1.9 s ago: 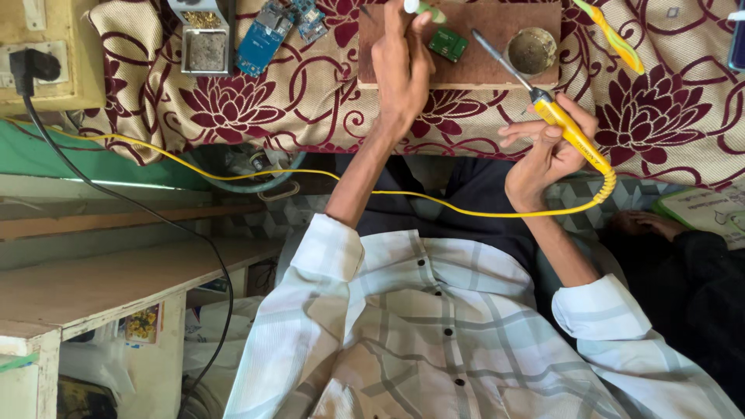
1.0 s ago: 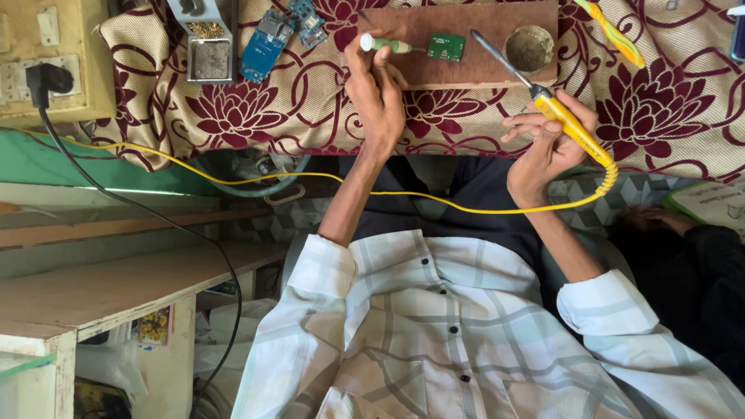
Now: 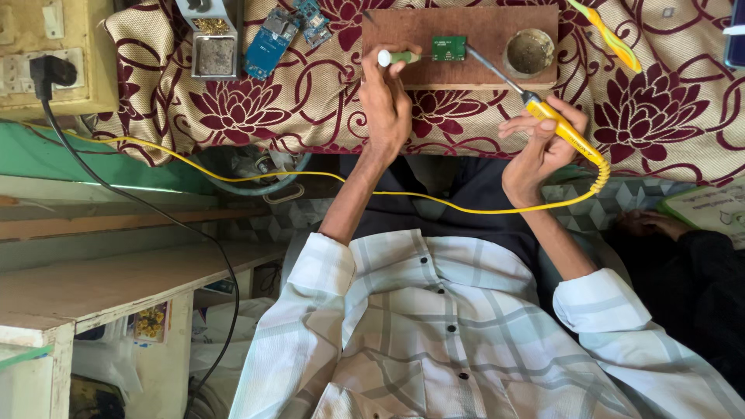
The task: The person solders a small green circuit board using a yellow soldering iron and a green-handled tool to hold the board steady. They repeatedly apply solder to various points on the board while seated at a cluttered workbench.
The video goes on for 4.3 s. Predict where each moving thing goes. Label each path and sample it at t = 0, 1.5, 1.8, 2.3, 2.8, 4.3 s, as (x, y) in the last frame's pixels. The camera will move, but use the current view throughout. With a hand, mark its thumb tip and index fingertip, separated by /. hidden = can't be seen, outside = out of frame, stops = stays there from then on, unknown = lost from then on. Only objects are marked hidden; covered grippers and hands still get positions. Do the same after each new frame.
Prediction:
yellow soldering iron: (540, 109) (553, 92) (555, 92) (552, 95) (552, 95) (526, 2)
green-handled screwdriver: (403, 57) (402, 65) (403, 68) stops
left hand: (388, 68)/(393, 43) (396, 70)/(404, 54) (394, 75)/(403, 54) (397, 75)/(405, 56) stops
right hand: (552, 120)/(548, 101) (584, 95)/(566, 90) (584, 92)/(568, 90) (578, 92)/(567, 94) (576, 89)/(574, 98) outside/(534, 16)

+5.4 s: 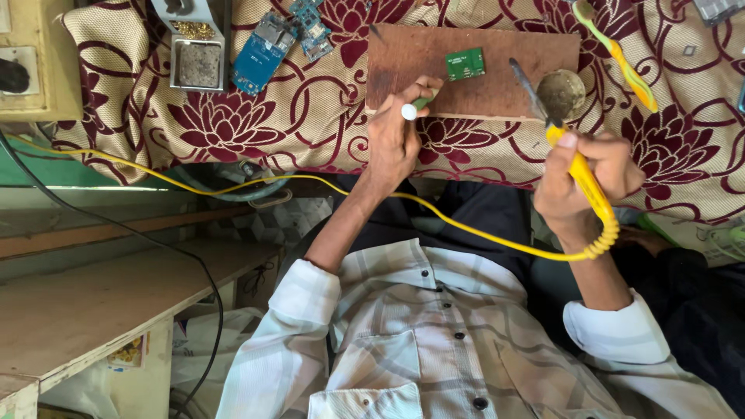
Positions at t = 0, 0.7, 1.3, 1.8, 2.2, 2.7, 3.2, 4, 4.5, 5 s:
yellow soldering iron: (559, 139) (544, 156) (564, 150) (544, 164) (539, 163) (595, 144) (644, 159) (556, 134) (538, 135) (536, 130)
green-handled screwdriver: (419, 104) (419, 71) (424, 98) (422, 99) (416, 92) (422, 94) (425, 98) stops
small green circuit board: (464, 64) (461, 69) (472, 87) (478, 82) (474, 81) stops
left hand: (410, 112)/(426, 91) (404, 89)/(416, 61) (411, 106)/(421, 91) (409, 101)/(419, 92) (407, 94)/(416, 82) (410, 98)/(420, 84) (413, 114)/(430, 90) stops
right hand: (565, 131)/(578, 149) (558, 155)/(564, 164) (575, 178)/(580, 155) (559, 165)/(561, 170) (554, 167)/(557, 170) (597, 167)/(607, 150) (689, 154)/(663, 166) (564, 149)/(578, 136) (555, 151)/(555, 129) (556, 143)/(552, 123)

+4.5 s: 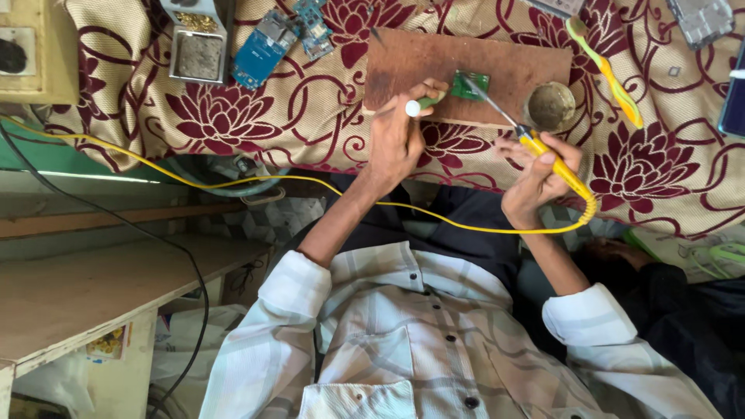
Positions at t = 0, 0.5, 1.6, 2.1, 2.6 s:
right hand: (548, 157)/(548, 136) (549, 150)/(546, 130) (544, 140)/(539, 133) (555, 133)/(546, 125) (552, 129)/(546, 124)

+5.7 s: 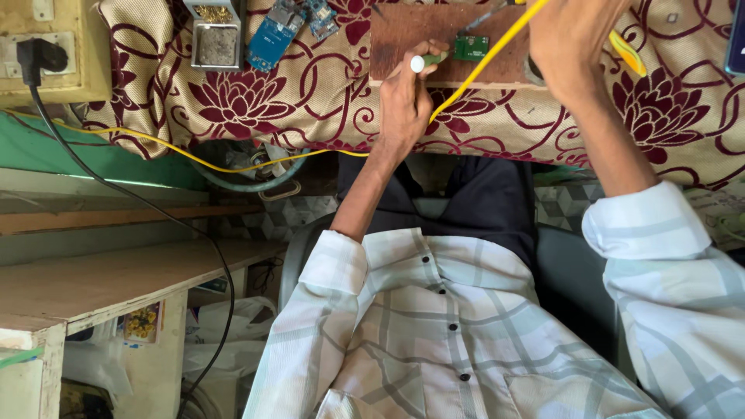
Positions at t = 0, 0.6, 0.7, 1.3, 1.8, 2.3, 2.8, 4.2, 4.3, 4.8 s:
yellow soldering iron: (524, 2) (558, 13) (554, 14) (555, 10) outside outside outside outside outside outside
right hand: outside/(552, 4) outside/(565, 23) outside/(562, 19) outside/(559, 31) outside outside outside outside outside outside

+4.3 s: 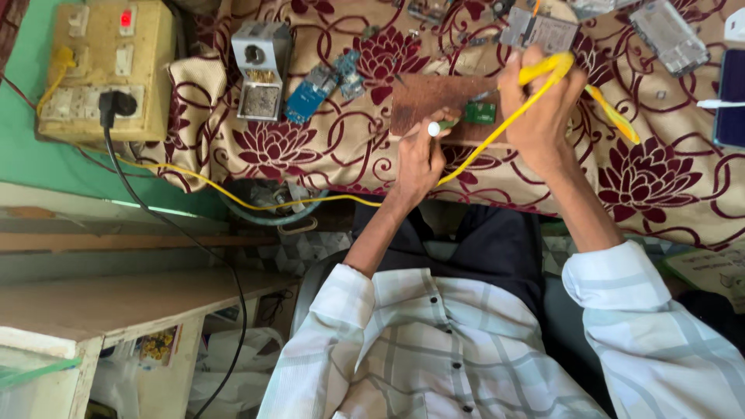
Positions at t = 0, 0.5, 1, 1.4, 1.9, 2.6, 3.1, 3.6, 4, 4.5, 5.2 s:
yellow soldering iron: (524, 77) (548, 76) (576, 118) (614, 159) (634, 168) (628, 170) (623, 173) (624, 173) (620, 179) (623, 177) (611, 176)
green-handled screwdriver: (445, 125) (443, 126) (443, 124) (429, 116) (434, 103) (473, 104) (463, 94) (462, 95) (456, 95) (451, 105) (457, 93)
small green circuit board: (480, 113) (480, 113) (480, 113) (470, 109) (474, 116) (480, 129) (487, 116) (496, 115) (474, 118) stops
left hand: (435, 130)/(444, 111) (431, 135)/(445, 116) (433, 133)/(447, 114) (420, 122)/(433, 101) (430, 157)/(468, 122) (470, 150)/(483, 138) (483, 110)/(494, 98) (500, 127)/(488, 107) (472, 140)/(457, 98) (432, 141)/(436, 115) (444, 170)/(448, 174)
right hand: (508, 60)/(520, 79) (546, 60)/(550, 78) (607, 112)/(586, 110) (659, 161)/(626, 154) (645, 187)/(651, 173) (643, 185)/(639, 171) (642, 185)/(635, 171) (619, 187)/(633, 173) (611, 183)/(626, 179) (620, 185)/(634, 179) (608, 188)/(624, 178)

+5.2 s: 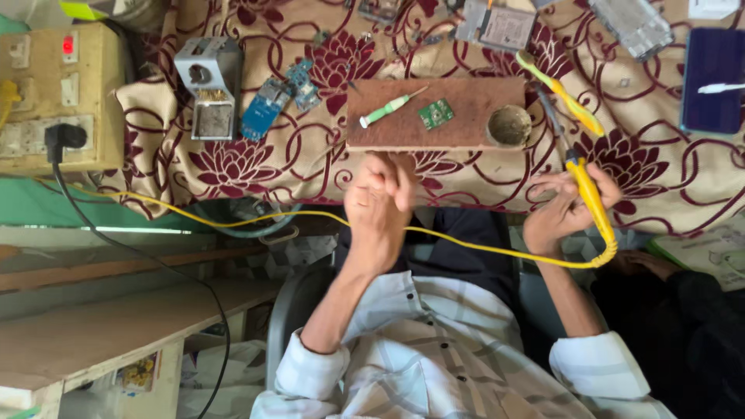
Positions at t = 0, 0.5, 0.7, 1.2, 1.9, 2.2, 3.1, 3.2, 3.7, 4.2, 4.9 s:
green-handled screwdriver: (390, 107) (394, 110) (397, 116) (399, 115) (425, 116) (409, 126) (399, 113) (399, 117) (375, 116) stops
small green circuit board: (435, 114) (435, 114) (435, 114) (435, 114) (439, 119) (428, 118) (428, 118) (427, 122) stops
left hand: (383, 187)/(392, 189) (382, 133)/(370, 123) (379, 131)/(368, 122) (391, 130)/(370, 118) (406, 128)/(415, 114) (386, 140)/(394, 126) (383, 121)/(386, 112) (383, 123)/(386, 115) (362, 110)/(369, 105) (360, 110)/(370, 108) (354, 111)/(364, 107)
right hand: (572, 183)/(591, 170) (577, 185)/(590, 178) (571, 186)/(589, 176) (560, 190)/(575, 175) (579, 184)/(592, 170) (574, 183)/(588, 171) (578, 187)/(588, 169) (581, 187)/(591, 170) (584, 187)/(591, 169) (570, 186)/(590, 177) (587, 190)/(592, 173)

